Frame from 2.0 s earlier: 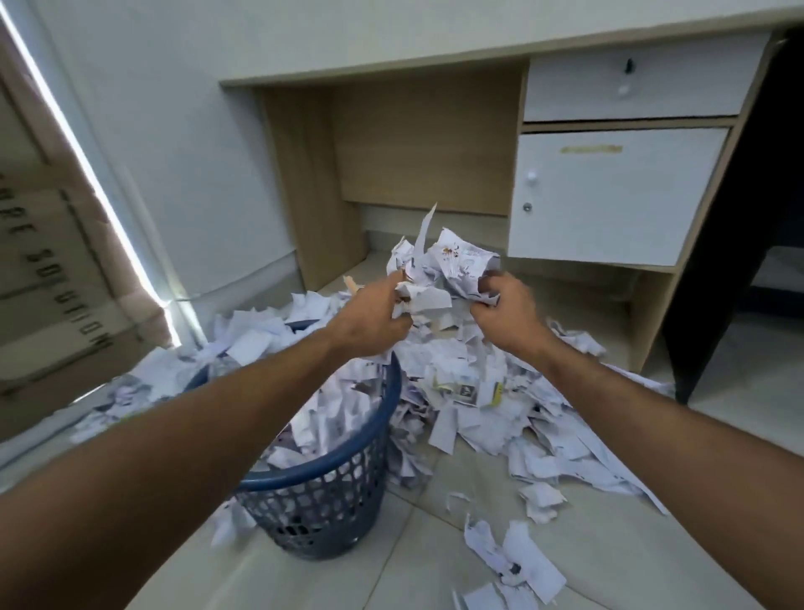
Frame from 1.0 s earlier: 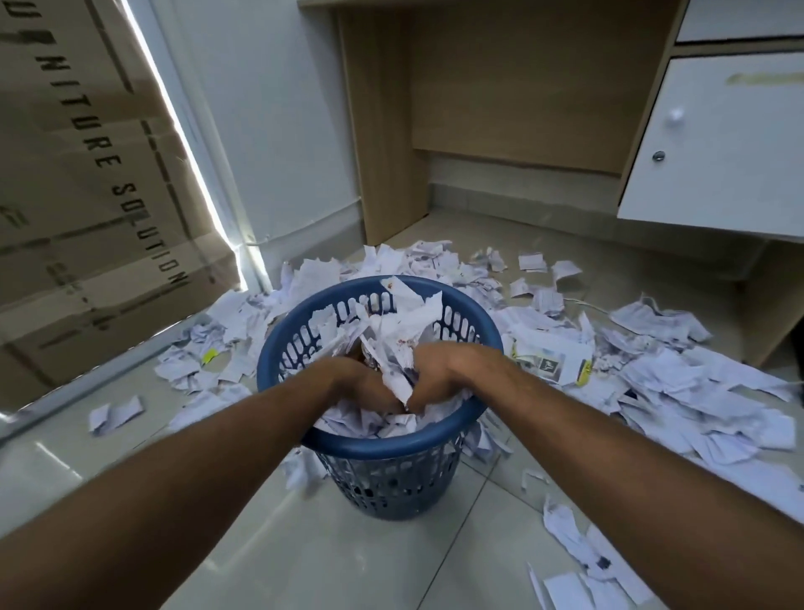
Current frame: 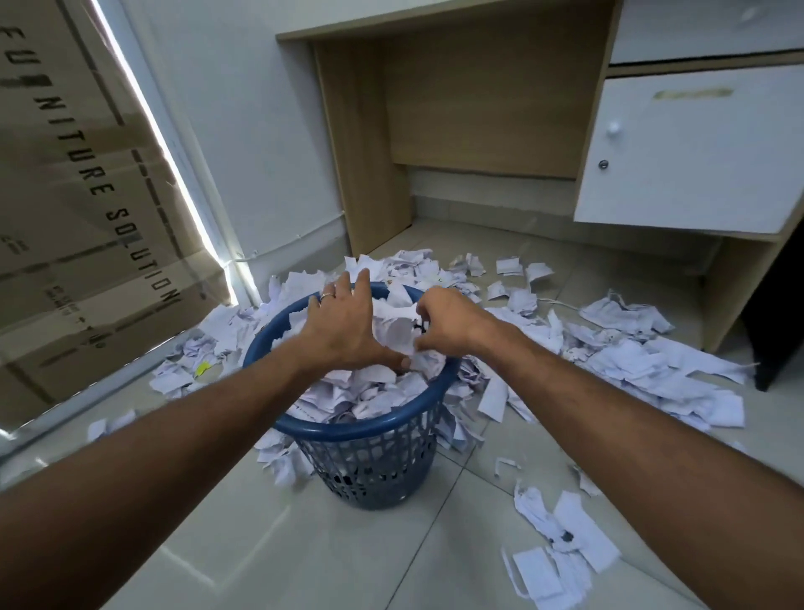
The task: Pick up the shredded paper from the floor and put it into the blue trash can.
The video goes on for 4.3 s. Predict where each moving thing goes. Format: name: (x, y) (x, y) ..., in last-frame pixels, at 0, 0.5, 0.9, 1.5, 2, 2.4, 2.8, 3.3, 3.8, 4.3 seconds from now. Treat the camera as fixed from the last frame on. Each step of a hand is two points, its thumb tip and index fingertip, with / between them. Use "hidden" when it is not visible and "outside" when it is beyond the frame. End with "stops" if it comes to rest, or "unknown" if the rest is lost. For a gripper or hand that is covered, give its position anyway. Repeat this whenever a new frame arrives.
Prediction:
bunch of white paper scraps with a blue piece: (559, 535) (559, 535) (559, 535) (563, 482) (572, 406) (557, 278) (413, 249) (367, 343) (398, 322) (371, 312)
left hand: (417, 361)/(370, 272) (601, 415)/(582, 356) (582, 604)/(599, 489) (544, 503)/(554, 484) (554, 413)/(551, 414) (544, 279)/(535, 286) (396, 243)/(389, 239) (375, 391)/(365, 359) (399, 342)/(397, 286) (629, 364)/(633, 336)
right hand: (418, 344)/(424, 333) (593, 365)/(597, 347) (615, 504)/(635, 441) (585, 461)/(578, 429) (605, 426)/(594, 410) (585, 310)/(578, 275) (429, 276)/(421, 243) (377, 396)/(392, 379) (391, 365)/(410, 319) (614, 330)/(608, 339)

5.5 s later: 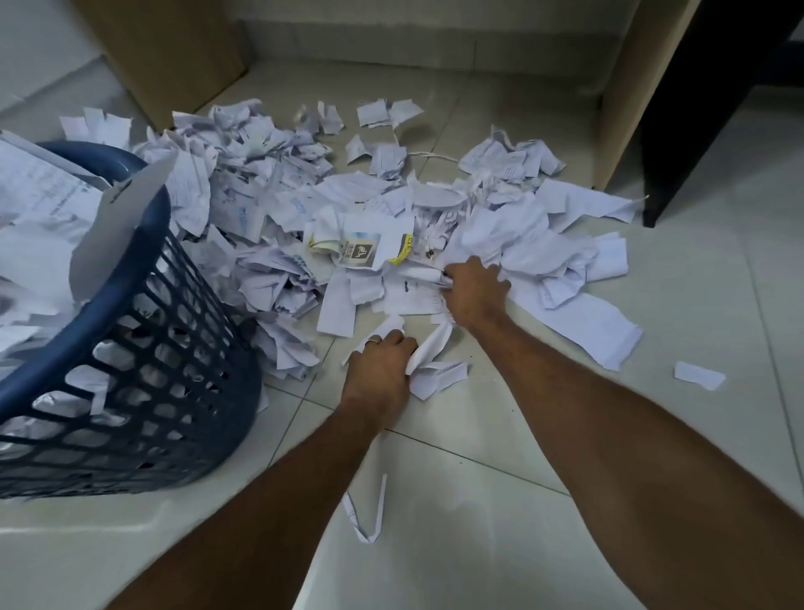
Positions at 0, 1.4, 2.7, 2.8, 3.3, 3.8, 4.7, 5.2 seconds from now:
bunch of large white paper scraps: (427, 321) outside (78, 255) (42, 254) stops
bunch of paper scraps with a yellow printed piece: (371, 248) (371, 248) (371, 248) (371, 248) (371, 248) (371, 248) (371, 248) (450, 306)
left hand: (403, 369)/(409, 352) outside outside outside (281, 241)/(323, 86) (482, 480)/(447, 356) (449, 355)/(410, 275) (425, 333)/(411, 307)
right hand: (447, 289)/(448, 276) outside outside outside (400, 204)/(417, 134) (549, 396)/(598, 338) (506, 309)/(518, 292) (508, 335)/(511, 310)

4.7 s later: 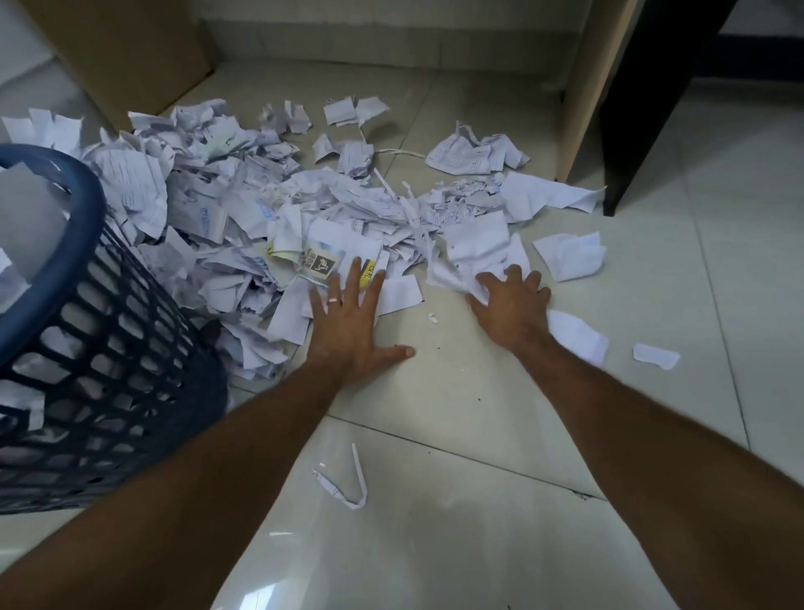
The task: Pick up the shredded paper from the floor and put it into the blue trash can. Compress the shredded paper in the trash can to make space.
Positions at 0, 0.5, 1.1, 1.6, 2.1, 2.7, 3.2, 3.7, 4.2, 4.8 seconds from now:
bunch of paper scraps with a yellow printed piece: (358, 267) (417, 300) (410, 302) (271, 40) outside (53, 300) (70, 303) (49, 287) (64, 306) (113, 342)
left hand: (415, 347)/(375, 269) (394, 327)/(379, 302) (367, 342)/(367, 320) (170, 90)/(175, 57) outside outside outside outside (12, 457)/(74, 298) (85, 450)/(126, 325)
right hand: (472, 300)/(484, 283) (475, 325)/(477, 301) (475, 334)/(470, 323) (279, 73)/(279, 76) outside outside/(43, 303) (5, 399)/(79, 320) outside/(71, 340) (13, 209)/(60, 175) (23, 180)/(79, 158)

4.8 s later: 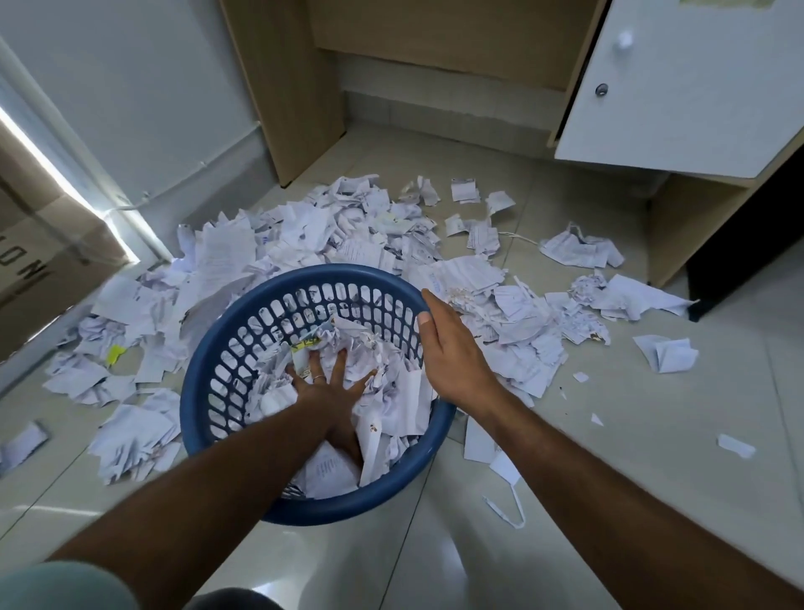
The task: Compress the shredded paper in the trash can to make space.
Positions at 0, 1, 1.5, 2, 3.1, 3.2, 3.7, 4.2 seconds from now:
bunch of paper scraps with a yellow printed piece: (339, 377) (334, 372) (332, 369) (328, 371) (339, 373) (338, 377) (336, 386) (324, 370)
left hand: (365, 462)/(366, 371) (352, 398)/(368, 353) (401, 414)/(401, 370) (396, 416)/(398, 367) (407, 427)/(386, 350) (411, 432)/(388, 354) (409, 433)/(385, 361) (404, 433)/(368, 352)
right hand: (424, 313)/(427, 289) (425, 310)/(423, 288) (431, 313)/(428, 289) (427, 315)/(425, 288) (451, 341)/(451, 309) (464, 355)/(465, 319) (472, 365)/(473, 328) (434, 339)/(434, 303)

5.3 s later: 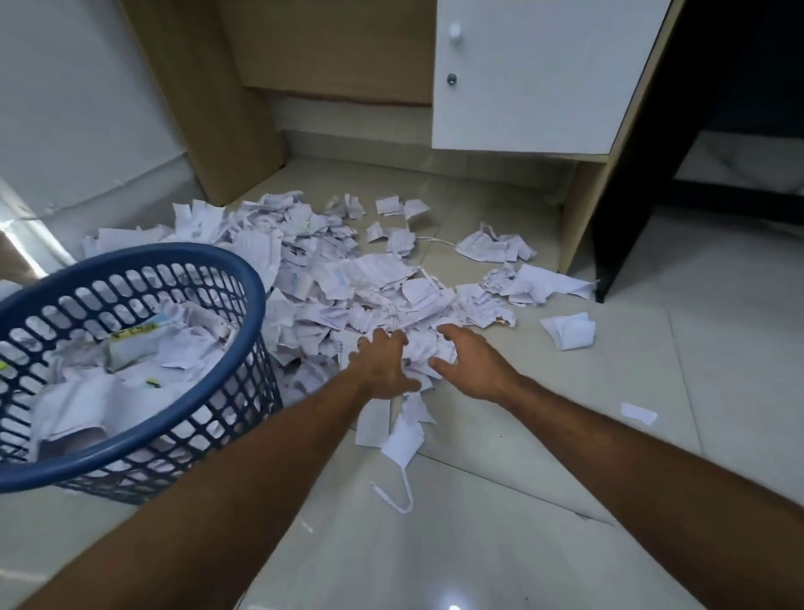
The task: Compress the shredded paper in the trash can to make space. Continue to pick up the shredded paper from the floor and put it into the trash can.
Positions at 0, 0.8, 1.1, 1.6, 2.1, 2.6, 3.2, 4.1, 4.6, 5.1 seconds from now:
bunch of torn white paper scraps: (421, 352) (396, 364) (406, 323) (340, 156) (119, 322) (184, 359) hidden hidden hidden hidden
bunch of torn white paper scraps: hidden hidden hidden hidden hidden hidden (458, 318) (458, 318) (458, 318) (457, 302)
left hand: (421, 385)/(400, 340) (373, 391)/(377, 387) (377, 344)/(384, 340) (304, 208)/(311, 207) (113, 326)/(126, 286) (269, 261)/(272, 242) (487, 387)/(458, 343) (477, 393)/(439, 338) (431, 367)/(430, 350) (451, 329)/(429, 306)
right hand: (431, 361)/(441, 328) (432, 354)/(415, 337) (436, 312)/(427, 302) (368, 194)/(370, 187) (137, 346)/(157, 306) (288, 266)/(290, 250) (532, 382)/(549, 350) (531, 331)/(541, 314) (536, 341)/(530, 338) (475, 333)/(488, 318)

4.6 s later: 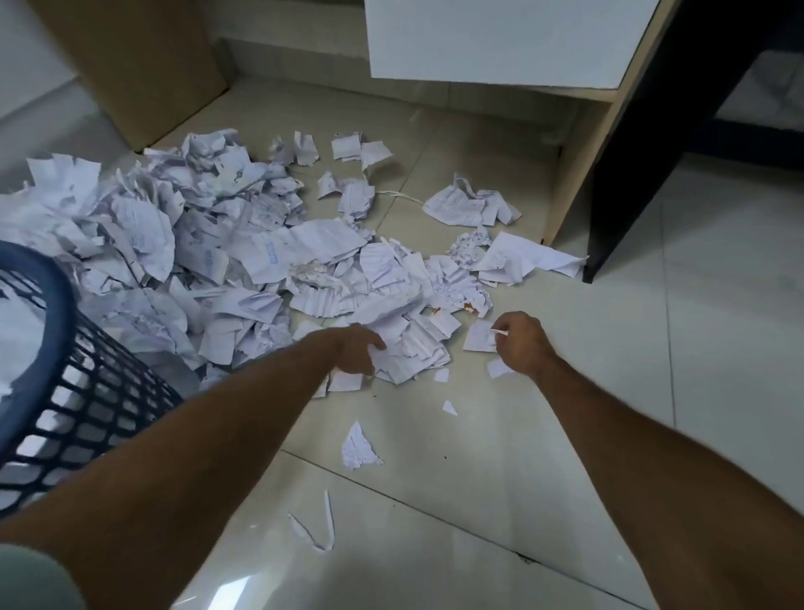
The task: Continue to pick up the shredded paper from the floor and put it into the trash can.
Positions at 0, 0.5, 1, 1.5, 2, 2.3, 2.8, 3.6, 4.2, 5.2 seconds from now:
bunch of torn white paper scraps: (402, 314) (408, 290) (383, 259) (131, 164) outside outside outside hidden hidden hidden
bunch of torn white paper scraps: hidden hidden hidden hidden hidden hidden (356, 305) (379, 298) (372, 267) outside
left hand: (374, 370)/(378, 344) (399, 325)/(377, 291) (356, 260)/(357, 256) (75, 163)/(18, 92) outside outside (289, 230)/(280, 184) (368, 360)/(353, 314) (346, 291)/(339, 284) outside
right hand: (501, 339)/(495, 333) (426, 332)/(448, 307) (402, 262)/(410, 248) (196, 189)/(208, 167) outside outside (335, 213)/(323, 196) (388, 293)/(403, 257) (413, 248)/(404, 239) (25, 215)/outside

